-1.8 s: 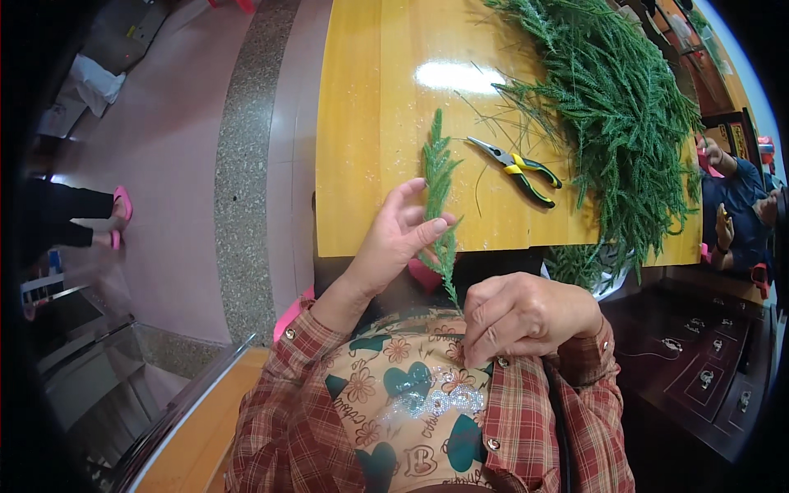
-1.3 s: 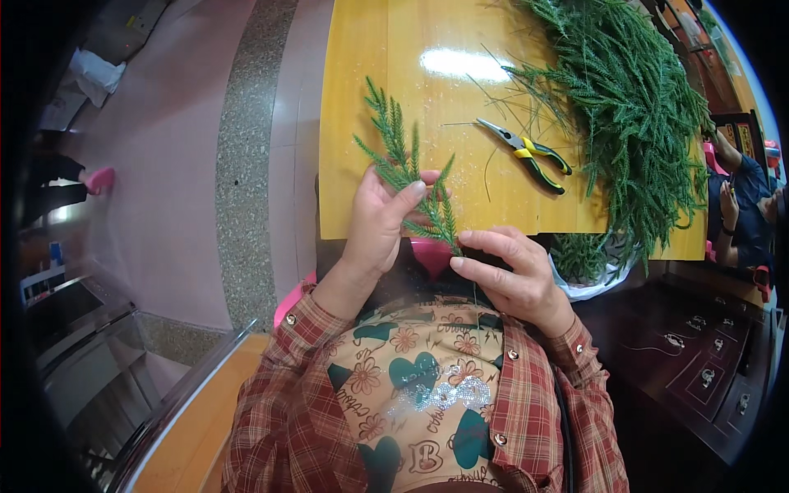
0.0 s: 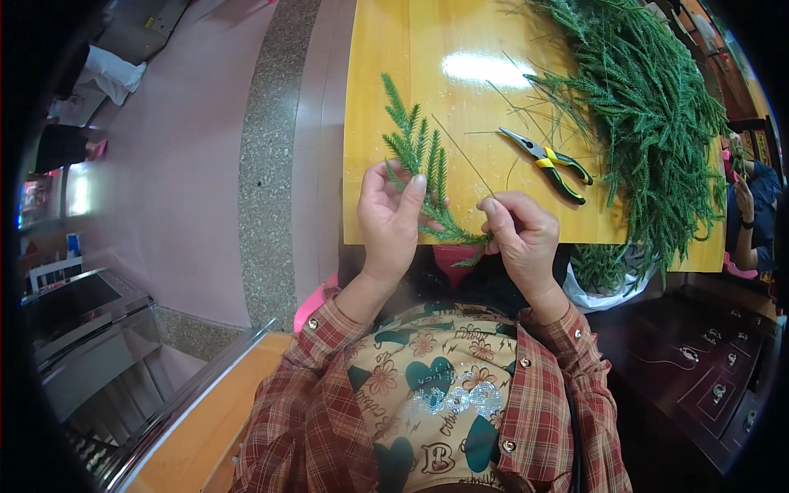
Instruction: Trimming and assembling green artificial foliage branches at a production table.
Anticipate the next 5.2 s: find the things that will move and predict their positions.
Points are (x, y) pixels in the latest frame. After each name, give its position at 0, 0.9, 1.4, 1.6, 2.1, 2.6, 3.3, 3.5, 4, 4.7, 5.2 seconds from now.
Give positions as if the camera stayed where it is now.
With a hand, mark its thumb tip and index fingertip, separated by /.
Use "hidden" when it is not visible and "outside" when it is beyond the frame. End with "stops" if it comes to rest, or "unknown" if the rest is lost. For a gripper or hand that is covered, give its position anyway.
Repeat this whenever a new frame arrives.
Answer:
green artificial foliage sprig: (422, 179) (451, 188) (457, 209) (458, 210) (455, 215) (453, 217) (453, 222) (450, 222) (460, 242) (465, 253) (447, 228)
left hand: (422, 177)/(411, 164) (436, 195)/(428, 187) (454, 201)/(443, 200) (455, 203)/(444, 202) (457, 207)/(447, 193) (455, 208)/(446, 189) (450, 203)/(443, 195) (447, 206)/(442, 199) (456, 215)/(450, 207) (467, 217)/(458, 229) (442, 193)/(437, 210)
right hand: (489, 204)/(485, 204) (499, 208)/(500, 199) (477, 205)/(482, 197) (474, 208)/(478, 201) (480, 216)/(481, 209) (478, 218)/(477, 199) (475, 209)/(475, 185) (475, 220)/(471, 197) (481, 239)/(469, 217) (478, 240)/(479, 219) (469, 219)/(474, 208)

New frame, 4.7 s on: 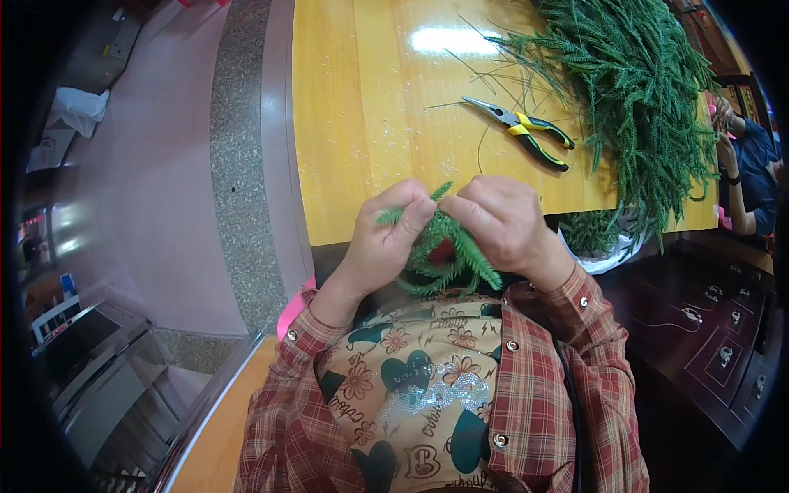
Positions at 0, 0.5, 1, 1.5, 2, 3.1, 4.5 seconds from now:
green artificial foliage sprig: (438, 240) (417, 215) (419, 216) (420, 231) (425, 232) (476, 134) (401, 145)
left hand: (435, 202)/(428, 215) (404, 178)/(403, 197) (412, 183)/(405, 201) (396, 187)/(409, 209) (405, 177)/(422, 209) (345, 191)/(331, 151) (402, 189)/(395, 167)
right hand: (451, 224)/(449, 202) (440, 202)/(444, 188) (446, 200)/(435, 171) (442, 239)/(434, 221) (458, 221)/(455, 208) (507, 142)/(504, 133) (530, 145)/(540, 139)

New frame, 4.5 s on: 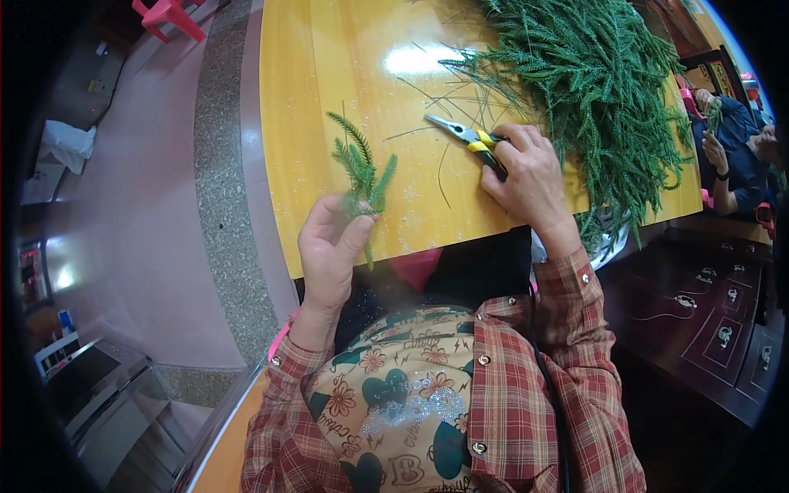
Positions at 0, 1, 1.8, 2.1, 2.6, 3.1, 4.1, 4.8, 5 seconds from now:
green artificial foliage sprig: (362, 179) (368, 172) (370, 173) (373, 172) (383, 172) (365, 175) (351, 172) (349, 177) (364, 176)
yellow and black needle-nose pliers: (478, 141) (438, 220) (418, 205) (411, 204) (402, 204) (402, 203) (400, 205) (407, 211) (409, 213)
left hand: (367, 220)/(360, 199) (361, 215)/(363, 195) (379, 219)/(372, 211) (379, 223)/(376, 209) (377, 230)/(384, 219) (367, 222)/(369, 206) (368, 219)/(365, 206) (374, 222)/(375, 211) (379, 225)/(381, 215)
right hand: (492, 161)/(502, 154) (456, 264)/(478, 248) (436, 240)/(451, 226) (430, 234)/(440, 218) (415, 241)/(429, 222) (417, 237)/(429, 217) (411, 242)/(426, 225) (419, 223)/(415, 178) (427, 224)/(418, 177)

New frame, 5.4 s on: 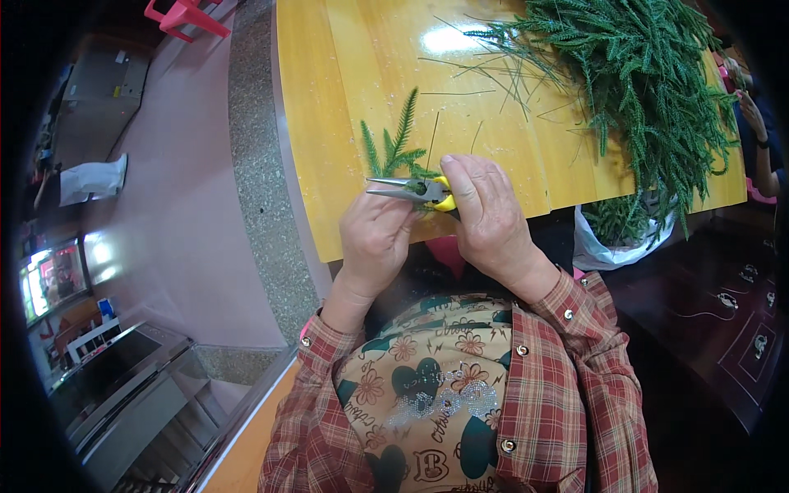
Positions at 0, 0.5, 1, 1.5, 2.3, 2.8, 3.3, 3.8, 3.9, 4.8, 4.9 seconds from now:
green artificial foliage sprig: (397, 159) (400, 158) (399, 160) (395, 155) (358, 164) (378, 163) (421, 180) (404, 190) (402, 192) (416, 206) (423, 213)
yellow and black needle-nose pliers: (444, 194) (441, 190) (425, 183) (413, 177) (509, 112) stops
thin piece of wire: hidden (441, 138) (424, 119) (418, 109) (360, 90) (434, 69) (505, 59) hidden hidden hidden hidden
left hand: (416, 212)/(415, 197) (420, 209)/(417, 194) (407, 205)/(402, 202) (400, 206)/(396, 198) (367, 188)/(377, 185) (395, 200)/(400, 197) (408, 216)/(416, 216) (369, 200)/(401, 203) (377, 199)/(408, 205) (396, 195)/(413, 223) (406, 199)/(415, 232)
right hand: (459, 202)/(451, 157) (452, 198)/(445, 169) (439, 196)/(429, 151) (429, 204)/(415, 158) (509, 124)/(512, 92) (393, 180)/(389, 169) (516, 67)/(508, 78) (432, 165)/(430, 133) (424, 189)/(412, 164) (447, 195)/(428, 182) (449, 205)/(431, 194)

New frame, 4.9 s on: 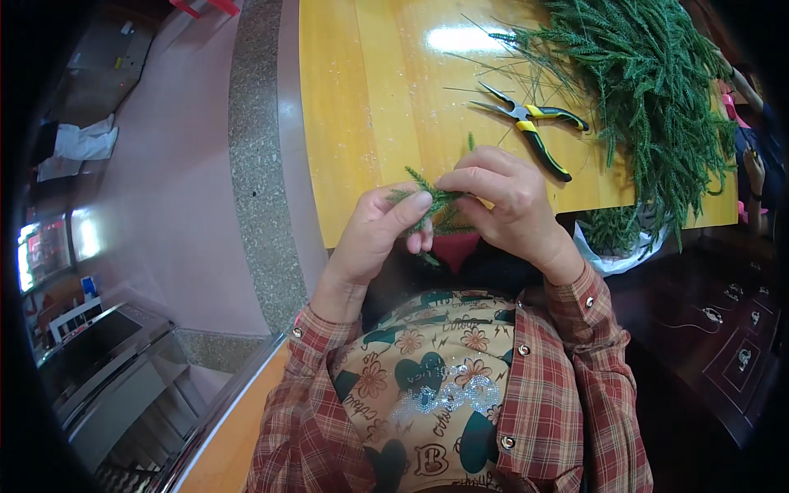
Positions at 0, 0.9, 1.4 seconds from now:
green artificial foliage sprig: (438, 203) (445, 168) (458, 54)
left hand: (423, 188)/(428, 222) (399, 182)/(431, 189) (367, 165)/(385, 146)
right hand: (463, 199)/(449, 185) (465, 176)/(469, 152) (472, 83)/(482, 57)

